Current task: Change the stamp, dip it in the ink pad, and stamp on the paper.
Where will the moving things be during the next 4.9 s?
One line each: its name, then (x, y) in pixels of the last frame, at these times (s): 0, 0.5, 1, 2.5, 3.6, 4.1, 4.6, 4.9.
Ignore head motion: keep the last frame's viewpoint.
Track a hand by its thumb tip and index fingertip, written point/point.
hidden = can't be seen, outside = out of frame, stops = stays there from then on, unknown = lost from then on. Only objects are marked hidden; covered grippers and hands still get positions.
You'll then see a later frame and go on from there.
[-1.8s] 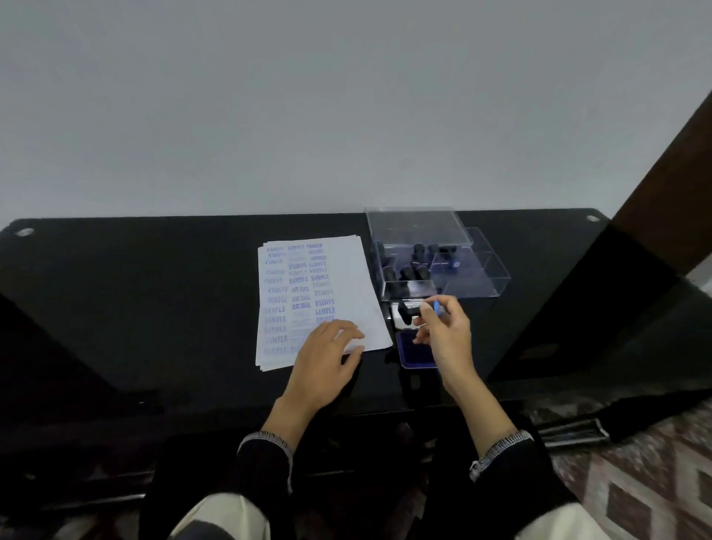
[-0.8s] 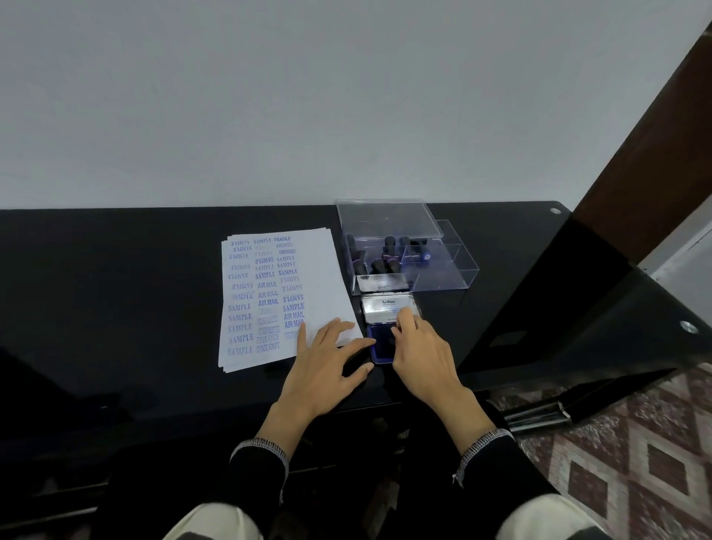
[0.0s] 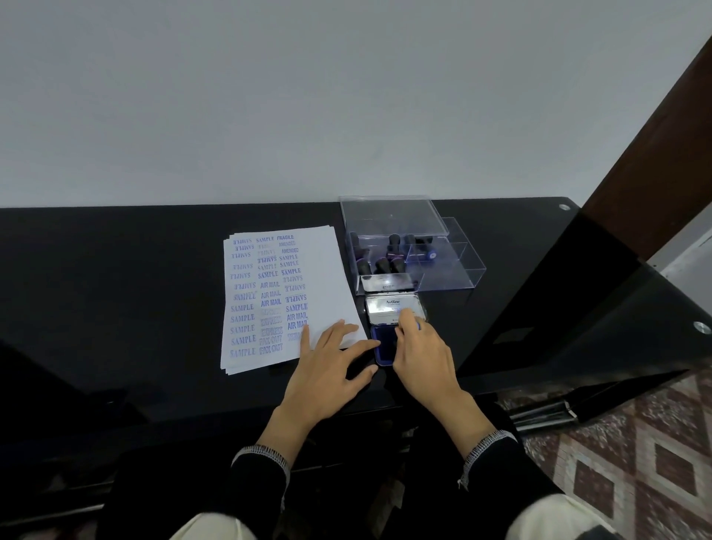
black stamp with blue cap: (399, 333) (398, 328) (400, 329) (400, 329) (398, 332) (397, 328) (393, 314) (345, 310)
left hand: (373, 362)/(376, 338) (373, 363)/(372, 335) (373, 363)/(372, 335) (374, 363)/(374, 335) (375, 361)/(374, 336) (371, 355)/(372, 330) (296, 315)/(283, 295) (279, 322)/(275, 299)
right hand: (400, 330)/(400, 326) (399, 323)/(399, 322) (399, 326)/(400, 326) (400, 325)/(401, 326) (400, 331)/(399, 328) (400, 325)/(398, 323) (394, 305)/(394, 314) (348, 306)/(348, 307)

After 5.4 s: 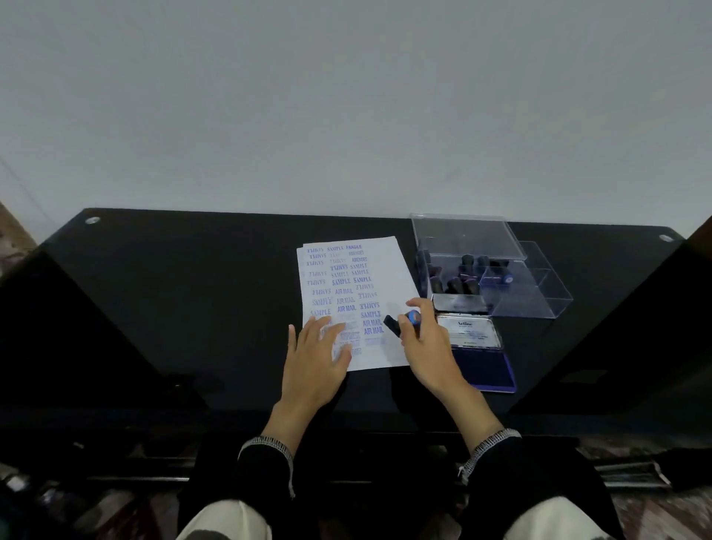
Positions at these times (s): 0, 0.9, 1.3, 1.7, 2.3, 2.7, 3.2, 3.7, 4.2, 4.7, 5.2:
black stamp with blue cap: (403, 323) (374, 341) stops
left hand: (346, 340)/(342, 319) (348, 345)/(357, 341) (348, 345)/(357, 344) (337, 351)/(363, 347) (332, 352)/(357, 351) (332, 352)/(357, 349) (332, 352)/(357, 348) (333, 353)/(358, 352) (335, 352)/(359, 351) (353, 350)/(352, 333) (352, 349)/(352, 331)
right hand: (403, 314)/(402, 312) (372, 337)/(378, 338) (370, 341)/(376, 340) (382, 345)/(375, 340) (384, 354)/(374, 342) (379, 351)/(373, 339) (377, 352)/(372, 337) (383, 356)/(374, 342) (382, 357)/(374, 345) (381, 356)/(373, 342) (378, 356)/(370, 339)

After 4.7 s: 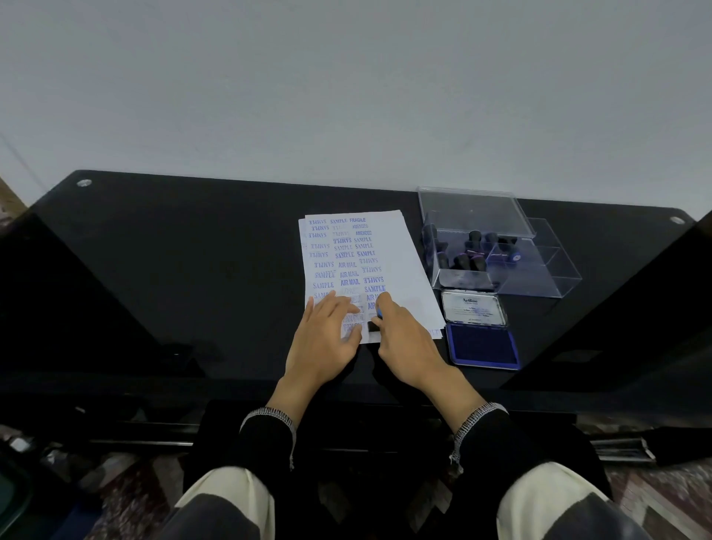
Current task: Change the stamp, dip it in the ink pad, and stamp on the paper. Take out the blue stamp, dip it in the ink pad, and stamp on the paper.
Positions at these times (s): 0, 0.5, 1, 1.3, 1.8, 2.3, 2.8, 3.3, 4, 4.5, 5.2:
black stamp with blue cap: (377, 318) (376, 317) (376, 316) (376, 318) (377, 318) (382, 316) (420, 288) (419, 295) (433, 296) (425, 292) (489, 246)
left hand: (357, 323)/(356, 307) (355, 322)/(356, 304) (355, 323)/(355, 306) (355, 323)/(355, 305) (355, 324)/(356, 308) (355, 324)/(357, 307) (347, 320)/(355, 307) (341, 322)/(351, 306) (337, 323)/(343, 305) (337, 319)/(344, 312) (397, 292)/(398, 282)
right hand: (386, 330)/(379, 315) (382, 329)/(374, 312) (381, 325)/(376, 309) (385, 328)/(378, 314) (384, 328)/(375, 311) (387, 319)/(384, 311) (427, 284)/(422, 288) (427, 292)/(423, 295) (440, 290)/(436, 292) (424, 289)/(423, 286) (491, 243)/(493, 245)

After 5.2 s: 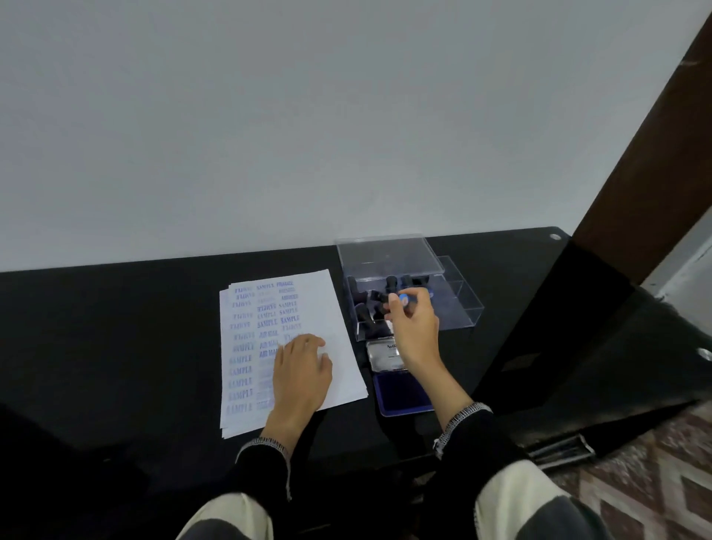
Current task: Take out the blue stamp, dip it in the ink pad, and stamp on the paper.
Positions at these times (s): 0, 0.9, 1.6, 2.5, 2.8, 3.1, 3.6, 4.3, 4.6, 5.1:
black stamp with blue cap: (390, 298) (367, 284) (367, 286) (375, 292) stops
black stamp with blue cap: (406, 283) hidden hidden hidden hidden (384, 254) (405, 307) (417, 360) (410, 364) (408, 365)
left hand: (322, 353)/(322, 341) (323, 356)/(321, 347) (324, 356)/(323, 346) (370, 316)/(352, 279) (373, 319)/(354, 273) (373, 318)/(353, 274) (370, 364)/(371, 355) (397, 412)/(380, 366) (395, 412)/(380, 362) (354, 387)/(346, 362)
right hand: (394, 294)/(396, 295) (380, 282)/(384, 275) (379, 285)/(387, 276) (393, 277)/(407, 266) (388, 281)/(403, 271) (381, 256)/(385, 257) (401, 304)/(408, 298) (408, 360)/(411, 349) (403, 367)/(398, 347) (402, 363)/(399, 352)

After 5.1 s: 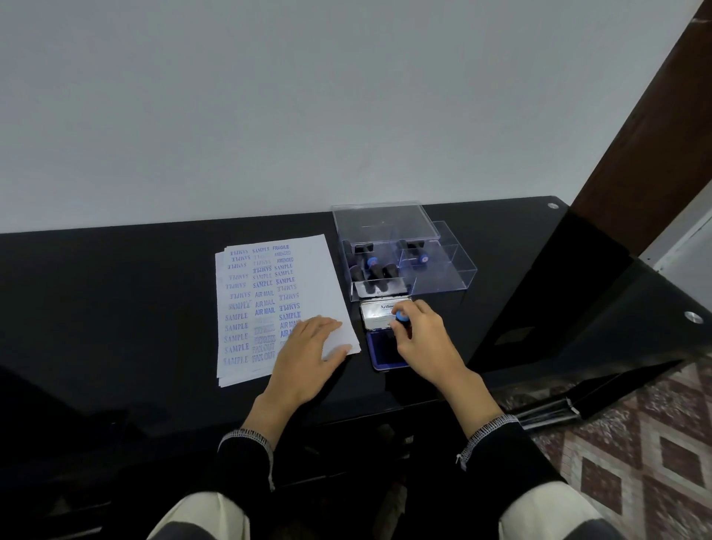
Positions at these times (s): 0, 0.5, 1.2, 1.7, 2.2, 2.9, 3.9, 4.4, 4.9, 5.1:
stack of stamped white paper: (283, 307) (283, 307) (285, 307) (286, 327) (283, 326) (282, 327) (283, 331) stops
left hand: (347, 342)/(340, 321) (272, 326)/(269, 315) (264, 339)/(240, 329) (256, 357)/(222, 342) (320, 343)/(307, 310) (320, 335)/(305, 308) (256, 333)/(231, 313) (390, 373)/(369, 315) (386, 367)/(369, 318) (386, 367)/(369, 318)
right hand: (394, 320)/(392, 310) (394, 317)/(399, 320) (394, 319)/(400, 324) (394, 319)/(400, 324) (395, 319)/(401, 318) (397, 319)/(401, 319) (397, 317)/(400, 312) (397, 319)/(402, 315) (394, 318)/(399, 317) (393, 316)/(395, 316)

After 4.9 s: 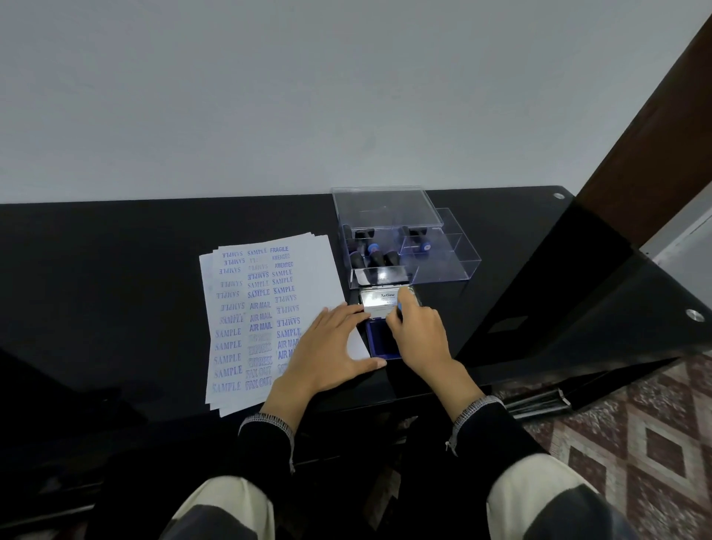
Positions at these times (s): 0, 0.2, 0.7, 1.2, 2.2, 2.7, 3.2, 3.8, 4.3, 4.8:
black stamp with blue cap: (398, 313) (398, 312) (398, 313) (396, 312) (397, 312) (377, 282) (319, 292) (322, 279) (297, 240) (289, 251)
stack of stamped white paper: (278, 320) (278, 320) (278, 320) (278, 320) (283, 319) (284, 316) (276, 320) (285, 340) stops
left hand: (385, 357)/(369, 306) (385, 357)/(369, 306) (385, 357)/(369, 308) (384, 355)/(369, 306) (366, 318)/(353, 290) (249, 288)/(272, 284) (265, 305)/(228, 287) (281, 304)/(270, 282) (288, 305)/(265, 269) (287, 297)/(266, 266)
right hand: (395, 308)/(400, 307) (394, 305)/(396, 305) (395, 307)/(396, 307) (393, 303)/(393, 303) (396, 304)/(397, 302) (365, 278)/(367, 285) (316, 292)/(318, 292) (319, 274)/(324, 282) (295, 226)/(298, 235) (284, 241)/(289, 246)

